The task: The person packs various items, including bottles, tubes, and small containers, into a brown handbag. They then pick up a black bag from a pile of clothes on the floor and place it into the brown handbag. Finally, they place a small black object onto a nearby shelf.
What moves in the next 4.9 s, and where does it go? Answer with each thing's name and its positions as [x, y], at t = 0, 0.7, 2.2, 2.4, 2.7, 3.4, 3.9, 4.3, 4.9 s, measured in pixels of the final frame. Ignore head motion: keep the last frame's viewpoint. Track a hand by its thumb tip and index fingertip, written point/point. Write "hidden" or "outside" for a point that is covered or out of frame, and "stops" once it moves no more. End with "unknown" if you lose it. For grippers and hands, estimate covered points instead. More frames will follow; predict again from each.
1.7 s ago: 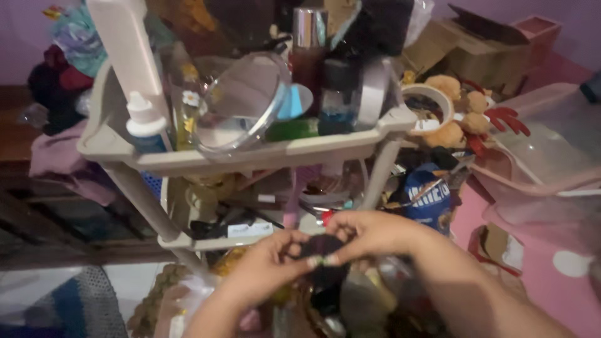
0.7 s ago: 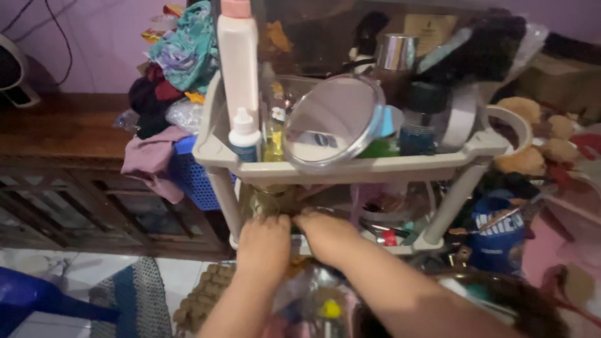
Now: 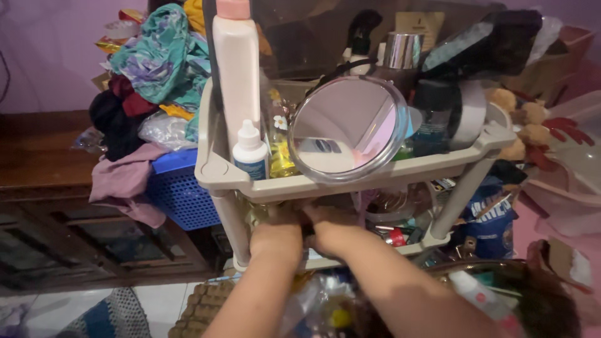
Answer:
small white dropper bottle with blue label: [250, 154] [250, 154] [250, 154] [250, 154] [250, 154] [250, 154] [250, 154] [250, 154] [260, 143]
bunch of black hair ties: [305, 225] [356, 240] [475, 296] [473, 318] hidden hidden hidden hidden hidden
left hand: [291, 234]/[289, 216] [319, 209]/[328, 215] [472, 318]/[449, 304] [469, 332]/[453, 310] [444, 330]/[438, 331] [346, 249]/[320, 226] [283, 207]/[277, 212] [309, 221]/[289, 211] [285, 152]/[257, 98]
right hand: [309, 246]/[307, 212] [393, 201]/[378, 213] [488, 318]/[474, 295] outside/[473, 316] [497, 337]/[480, 326] [373, 246]/[372, 237] [286, 196]/[297, 176] [303, 218]/[309, 203] [327, 208]/[310, 193]

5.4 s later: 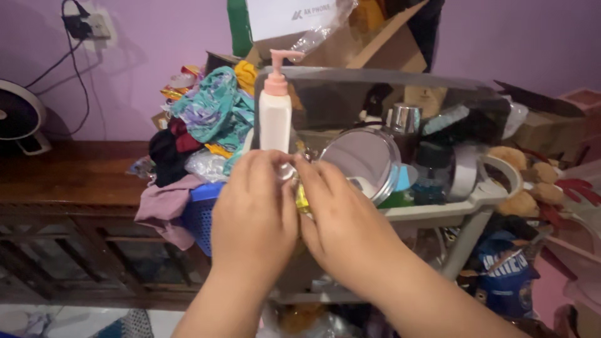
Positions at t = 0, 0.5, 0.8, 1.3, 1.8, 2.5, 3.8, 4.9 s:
small white dropper bottle with blue label: [286, 175] [396, 261] [444, 283] outside hidden hidden hidden hidden
amber bottle with gold cap: [300, 317] [300, 317] [300, 317] [300, 317] [300, 317] [298, 312] [386, 330] outside
left hand: [290, 185]/[282, 160] [411, 302]/[392, 230] [461, 321]/[436, 272] outside outside [296, 322]/[288, 314] outside/[360, 318] outside
right hand: [303, 214]/[297, 161] [418, 265]/[389, 224] [470, 262]/[461, 257] outside outside [307, 311]/[311, 304] outside/[384, 320] outside/[407, 334]

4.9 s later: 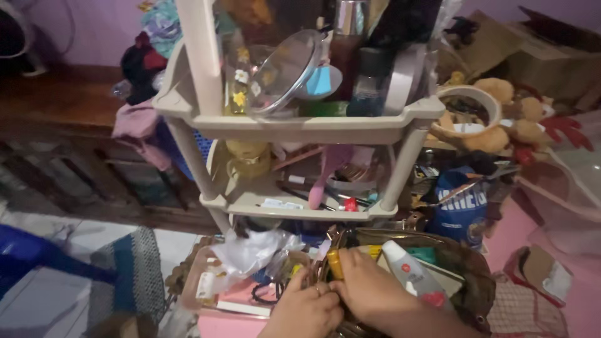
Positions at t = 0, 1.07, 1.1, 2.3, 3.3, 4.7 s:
amber bottle with gold cap: [336, 265] hidden hidden [399, 286] stops
brown handbag: [404, 282] [420, 292] [420, 292] [398, 292] stops
grey-white bottle with red logo: [409, 272] [413, 278] [411, 278] [406, 276] [427, 280] [416, 285]
left hand: [333, 320]/[329, 316] [377, 297]/[367, 251] [379, 299]/[371, 247] [393, 307]/[384, 283] [420, 331]/[405, 286] [412, 291]/[382, 254]
right hand: [335, 284]/[343, 260] [435, 293]/[430, 277] [437, 305]/[432, 275] [441, 301]/[439, 281] [455, 278]/[442, 262] [441, 286]/[426, 257]

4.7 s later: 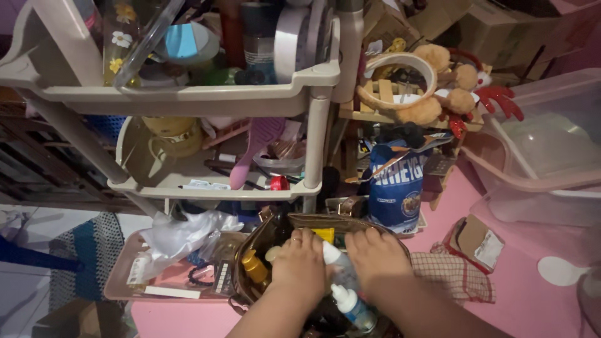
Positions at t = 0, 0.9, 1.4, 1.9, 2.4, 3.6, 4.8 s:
brown handbag: [321, 274] [328, 273] [327, 276] [327, 277] [328, 272] [339, 262] [335, 271]
bunch of black hair ties: hidden hidden [284, 241] [286, 237] [316, 250] [318, 253] [302, 246]
grey-white bottle with red logo: [339, 265] [318, 258] hidden hidden hidden hidden [344, 258]
left hand: [335, 271]/[310, 235] [288, 232]/[278, 208] [268, 238]/[283, 218] [267, 247]/[278, 218] [263, 231]/[273, 216] [290, 298]/[302, 244] [284, 295]/[288, 263]
right hand: [362, 265]/[350, 236] [333, 269]/[312, 247] [300, 245]/[316, 244] [284, 246]/[303, 248] [321, 266]/[325, 243] [330, 253]/[329, 233] [350, 293]/[335, 247]

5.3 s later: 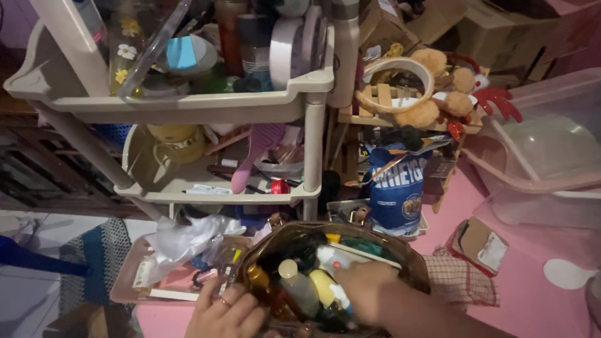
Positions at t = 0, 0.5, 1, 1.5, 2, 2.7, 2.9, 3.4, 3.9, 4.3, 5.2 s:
brown handbag: [331, 279] [331, 281] [336, 283] [331, 277] [324, 282] [332, 281] [338, 284] [323, 295] [319, 294] [308, 294] [303, 292]
grey-white bottle with red logo: [334, 262] [328, 262] [328, 262] [334, 262] [341, 281] stops
clear bottle with beige cap: [298, 286] [285, 280] [291, 279] stops
left hand: [272, 330]/[257, 311] [266, 336]/[254, 302] [262, 325]/[260, 290] [261, 311]/[262, 282] [256, 310]/[240, 281] [244, 296]/[243, 275] [249, 295]/[242, 264] [239, 284]/[239, 287] [230, 307]/[234, 295] [234, 296]/[240, 299] [235, 282]/[238, 293]
right hand: [351, 312]/[337, 276] [293, 299]/[312, 287] [301, 316]/[315, 328] [354, 282]/[348, 258] [384, 310]/[386, 306] [257, 280]/[247, 280] [261, 270]/[253, 259] [234, 306]/[235, 287] [287, 273]/[287, 259] [281, 271]/[281, 265] [244, 283]/[246, 290]

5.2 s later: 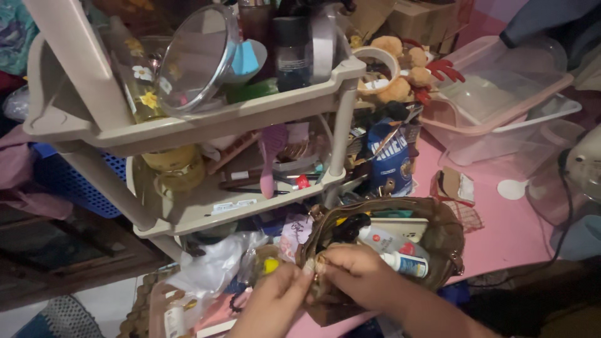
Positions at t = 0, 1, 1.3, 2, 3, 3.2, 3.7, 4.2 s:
small white dropper bottle with blue label: [407, 265] [407, 265] [407, 265] [407, 265] [407, 265] [417, 264] [387, 278] [387, 278]
grey-white bottle with red logo: [385, 242] [385, 242] [385, 242] [385, 242] [378, 229] [377, 227] [371, 230] [382, 229]
left hand: [309, 274]/[310, 286] [311, 294]/[300, 298] [304, 297]/[294, 301] [374, 243]/[367, 217] [395, 245]/[398, 236] [408, 246]/[410, 248] [371, 266]/[358, 248] [358, 248]/[357, 248]
right hand: [323, 269]/[326, 276] [343, 268]/[346, 265] [356, 255]/[364, 254] [426, 225]/[426, 222] [445, 182]/[436, 192] [431, 200]/[436, 212] [403, 250]/[395, 237] [403, 241]/[400, 226]

